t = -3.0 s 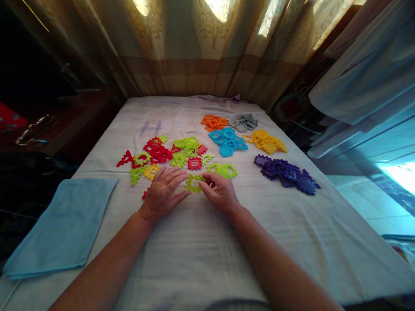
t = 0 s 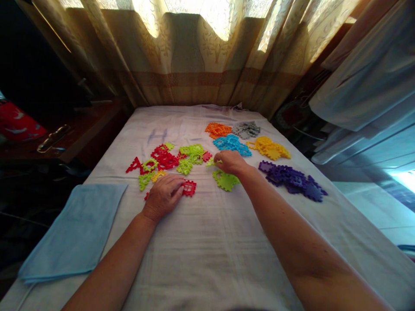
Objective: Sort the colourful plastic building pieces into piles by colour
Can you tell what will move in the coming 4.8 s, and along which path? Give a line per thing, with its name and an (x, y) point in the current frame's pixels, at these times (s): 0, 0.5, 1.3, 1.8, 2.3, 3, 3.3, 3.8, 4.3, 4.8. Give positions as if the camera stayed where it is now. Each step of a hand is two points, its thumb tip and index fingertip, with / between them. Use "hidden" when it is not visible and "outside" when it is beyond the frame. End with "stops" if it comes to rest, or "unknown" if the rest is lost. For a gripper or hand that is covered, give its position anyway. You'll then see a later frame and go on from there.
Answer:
small lime green triangle piece: (210, 162) (242, 171) (242, 178) hidden hidden hidden hidden hidden hidden hidden
lime green triangle piece: hidden (185, 168) (185, 168) (185, 168) (185, 168) (191, 168) (214, 179) (213, 182) stops
left hand: (183, 187)/(186, 184) (183, 187)/(186, 184) (185, 189)/(187, 186) (185, 190)/(185, 191) (183, 178)/(182, 171) (189, 174)/(190, 170) (210, 184)/(212, 181) (211, 186)/(211, 179) (184, 175)/(182, 172) (184, 177)/(183, 174)
right hand: (218, 163)/(215, 163) (248, 175)/(247, 176) (245, 171)/(247, 179) (247, 162)/(245, 168) stops

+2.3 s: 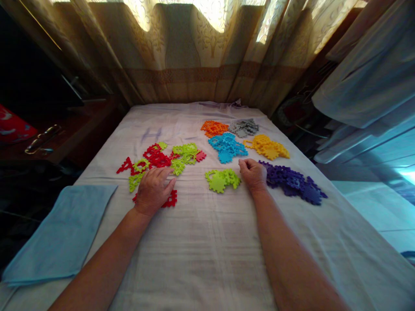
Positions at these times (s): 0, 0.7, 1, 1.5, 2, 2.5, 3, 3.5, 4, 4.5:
lime green triangle piece: (178, 169) (182, 169) (205, 181) (204, 184) stops
lime green square lattice piece: hidden hidden (177, 167) (177, 167) (178, 169) (177, 170) (197, 173) (220, 176) (215, 180) (215, 180)
left hand: (173, 179)/(173, 172) (179, 175)/(181, 172) (201, 186)/(204, 182) (202, 188)/(202, 181) (176, 176)/(174, 173) (176, 178)/(175, 175) (172, 167)/(171, 169) (226, 187)/(224, 185) (198, 166)/(199, 161) (191, 166)/(188, 158)

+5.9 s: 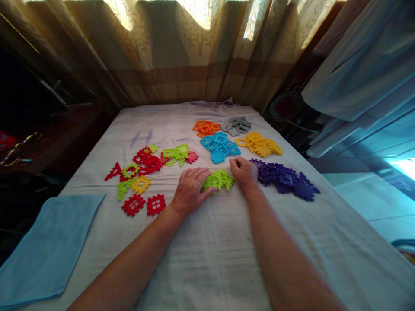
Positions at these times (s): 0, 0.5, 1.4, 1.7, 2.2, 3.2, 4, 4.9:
lime green openwork piece: hidden hidden (183, 162) (185, 164) (194, 180) (194, 181) hidden hidden
lime green frame piece: hidden hidden hidden hidden (181, 161) (177, 161) (202, 168) (221, 190)
left hand: (214, 188)/(212, 174) (181, 164)/(182, 155) (181, 168)/(185, 162) (183, 168)/(186, 161) (199, 180)/(197, 175) (184, 172)/(182, 168) (197, 175)/(200, 173) (189, 168)/(192, 165)

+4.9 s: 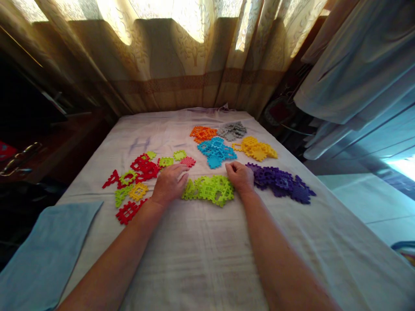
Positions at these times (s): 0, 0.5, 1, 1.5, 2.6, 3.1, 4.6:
lime green solid pentagon piece: (180, 155) (181, 154) (193, 165) (214, 189) (214, 189) (214, 189) hidden
lime green square window piece: (166, 162) (166, 162) (166, 162) (166, 162) (167, 164) (207, 174) (217, 192)
red solid toothed piece: (188, 162) (188, 162) (188, 162) (188, 162) (188, 162) (188, 162) (165, 156)
left hand: (186, 174)/(189, 171) (180, 160)/(178, 155) (191, 174)/(190, 159) (208, 191)/(207, 174) (164, 168)/(165, 169) (202, 180)/(204, 180) (171, 168)/(170, 160)

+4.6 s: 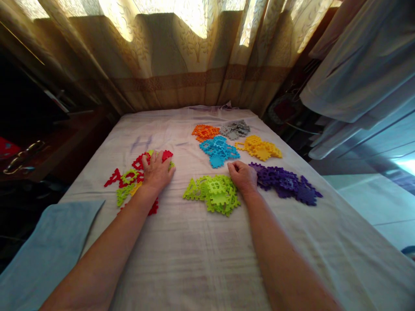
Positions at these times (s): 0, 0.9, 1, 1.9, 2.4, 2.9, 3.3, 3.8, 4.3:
lime green ring piece: (171, 166) (183, 178) (191, 182) hidden hidden hidden hidden hidden hidden
pile of lime green pieces: (214, 192) (214, 192) (214, 192) (194, 193) (173, 173) (171, 170) (178, 163) (175, 151) (171, 145)
left hand: (173, 167)/(171, 159) (187, 182)/(187, 171) (195, 186)/(194, 172) (173, 200)/(171, 184) (166, 192)/(167, 180) (167, 191)/(168, 178) (166, 193)/(166, 177) (167, 193)/(170, 182) (167, 193)/(170, 183)
right hand: (230, 164)/(230, 170) (229, 164)/(229, 170) (229, 165)/(230, 170) (193, 203)/(196, 180) (175, 182)/(178, 164) (170, 186)/(169, 169) (175, 172)/(174, 164) (170, 159)/(170, 153) (171, 155)/(169, 146)

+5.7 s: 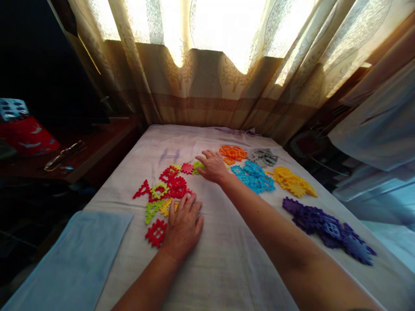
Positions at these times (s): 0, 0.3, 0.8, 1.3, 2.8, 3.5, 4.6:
pile of lime green pieces: (206, 165) (214, 164) (217, 167) (217, 167) (213, 166) (215, 170) (215, 170)
lime green triangular lattice pieces: (152, 211) (152, 211) (152, 211) (152, 211) (152, 211) (153, 208) (218, 174)
left hand: (199, 216)/(201, 205) (200, 216)/(202, 205) (198, 215)/(198, 205) (197, 215)/(198, 209) (197, 216)/(201, 208) (153, 214)/(147, 205) (155, 206)/(157, 200)
right hand: (197, 168)/(196, 158) (200, 171)/(199, 168) (181, 174)/(179, 162) (181, 172)/(183, 166) (208, 176)/(207, 177) (212, 180)/(210, 180) (222, 172)/(222, 176)

